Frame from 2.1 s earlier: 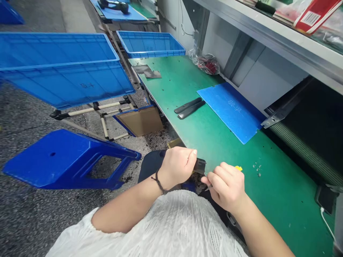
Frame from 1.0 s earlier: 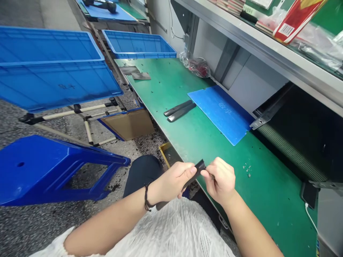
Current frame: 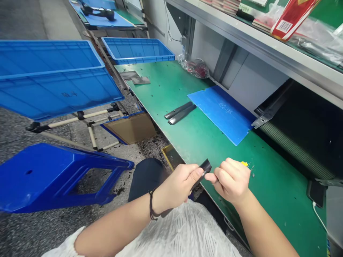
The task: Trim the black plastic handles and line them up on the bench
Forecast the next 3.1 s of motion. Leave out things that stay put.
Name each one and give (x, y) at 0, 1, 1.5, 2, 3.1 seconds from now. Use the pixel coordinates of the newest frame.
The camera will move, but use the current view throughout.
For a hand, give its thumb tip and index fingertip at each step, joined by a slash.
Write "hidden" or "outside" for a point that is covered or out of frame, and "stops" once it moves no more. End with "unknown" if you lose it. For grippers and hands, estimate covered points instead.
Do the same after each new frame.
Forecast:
black plastic handle: (190, 183) (187, 140) (191, 113) stops
black plastic handle: hidden hidden hidden (275, 164) (157, 153)
yellow utility knife: (233, 168) hidden hidden (341, 174) (181, 194)
left hand: (203, 167)/(193, 184) (193, 139)/(191, 133) (195, 110)/(194, 114) (201, 169)/(208, 149) (151, 141)/(161, 139)
right hand: (207, 174)/(218, 180) (277, 143)/(282, 140) unknown

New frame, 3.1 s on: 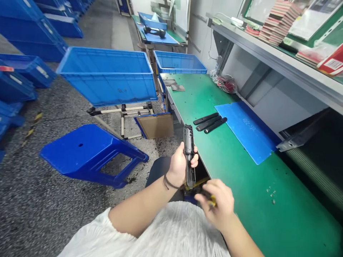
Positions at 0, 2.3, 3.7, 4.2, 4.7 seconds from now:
black plastic handle: (189, 154) (209, 178) (204, 157) (193, 155) (188, 158)
yellow utility knife: (210, 198) (245, 169) (225, 184) (222, 185) (202, 186)
left hand: (185, 142)/(195, 143) (214, 161)/(220, 161) (206, 139)/(211, 141) (188, 141)/(197, 142) (185, 142)/(193, 143)
right hand: (201, 191)/(202, 186) (213, 170)/(229, 173) (190, 199)/(208, 193) (194, 187)/(205, 188) (196, 185)/(197, 174)

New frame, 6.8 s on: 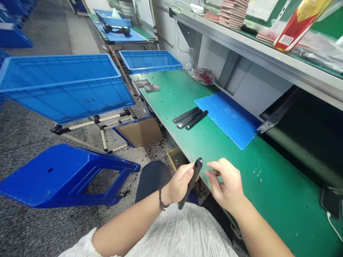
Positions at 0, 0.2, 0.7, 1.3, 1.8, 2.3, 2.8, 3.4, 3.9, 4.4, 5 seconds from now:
black plastic handle: (191, 183) (191, 181) (192, 180) (193, 190) (194, 191) (195, 182) (189, 170) (179, 163) (168, 157) (165, 175) (165, 183)
yellow utility knife: (221, 176) (222, 175) (225, 172) (235, 167) (233, 169) (224, 177) (214, 186) (211, 190) (212, 185) (210, 179) (209, 165)
left hand: (193, 167)/(195, 180) (188, 174)/(191, 183) (190, 173)/(192, 185) (196, 167)/(195, 185) (197, 164)/(196, 183) (195, 152)/(197, 172) (187, 141)/(191, 162) (172, 130)/(179, 147) (159, 131)/(165, 143) (169, 142)/(169, 160) (171, 153)/(183, 165)
right hand: (207, 171)/(208, 171) (201, 185)/(207, 176) (198, 181)/(207, 187) (197, 175)/(214, 174) (199, 173)/(216, 176) (190, 191)/(206, 185) (184, 196)/(198, 194) (177, 203)/(194, 200) (194, 182)/(195, 175) (197, 176)/(195, 163) (196, 158)/(199, 165)

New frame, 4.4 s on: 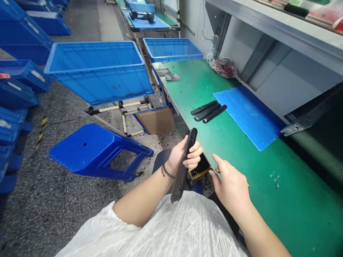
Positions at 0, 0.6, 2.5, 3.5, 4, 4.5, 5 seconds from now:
black plastic handle: (184, 165) (184, 173) (215, 108) (212, 116) stops
black plastic handle: hidden hidden hidden (221, 166) (186, 150) (198, 153) (202, 151)
yellow utility knife: (228, 176) (227, 162) hidden (241, 170) (214, 178) (216, 195) (245, 166)
left hand: (189, 134)/(189, 151) (191, 145)/(201, 159) (226, 114)/(222, 107) (226, 151)/(233, 162) (184, 131)/(196, 132) (197, 134)/(209, 139) (205, 149)/(212, 141)
right hand: (214, 171)/(213, 158) (215, 153)/(216, 161) outside (228, 160)/(229, 168) (202, 175)/(204, 170) (201, 189)/(200, 193) (236, 159)/(228, 158)

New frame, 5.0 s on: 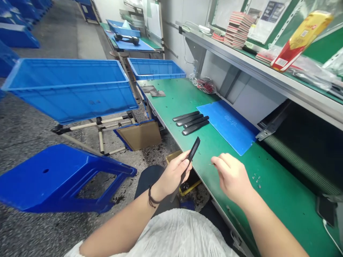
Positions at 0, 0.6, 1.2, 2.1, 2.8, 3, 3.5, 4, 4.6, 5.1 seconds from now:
black plastic handle: (188, 161) (197, 177) (198, 168) (186, 160) (173, 163) (175, 167) (172, 177) (177, 181) (184, 182) (201, 178)
yellow utility knife: (225, 170) (239, 154) (221, 174) (212, 188) (187, 191) (197, 191) (201, 209) (213, 180) (218, 176) (226, 174)
left hand: (190, 159)/(197, 151) (198, 170)/(205, 161) (201, 157)/(207, 153) (188, 144)/(192, 144) (169, 148)/(176, 147) (169, 150)/(165, 144) (172, 173)/(175, 180) (177, 169)/(176, 178) (182, 169)/(181, 180) (198, 176)/(197, 188)
right hand: (217, 165)/(212, 164) (206, 164)/(222, 162) (191, 184)/(206, 179) (177, 200)/(195, 197) (179, 191)/(180, 183) (185, 188)/(183, 186) (191, 197)/(189, 197) (198, 188)/(197, 187) (181, 204)/(201, 192) (203, 182)/(209, 185)

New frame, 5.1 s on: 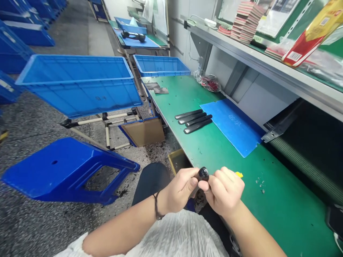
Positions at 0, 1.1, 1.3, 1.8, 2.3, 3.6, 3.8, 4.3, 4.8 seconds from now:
black plastic handle: (199, 180) (195, 195) (196, 194) (197, 187) (191, 175) (170, 155) (174, 159) (189, 186) (190, 185)
yellow utility knife: (227, 177) (233, 179) (229, 182) (223, 189) (215, 192) (210, 188) (190, 187) (202, 201) (219, 190)
left hand: (196, 178)/(195, 189) (200, 171)/(200, 189) (201, 166)/(198, 184) (199, 158)/(198, 179) (192, 146)/(193, 169) (156, 135)/(162, 145) (162, 138)/(168, 148) (190, 175)/(186, 179) (191, 174)/(185, 181)
right hand: (201, 185)/(208, 188) (201, 182)/(214, 186) (198, 189)/(210, 189) (196, 192)/(206, 194) (184, 204)/(198, 201) (197, 184)/(192, 174) (183, 187)/(185, 177) (193, 197)/(195, 188) (186, 210)/(201, 199)

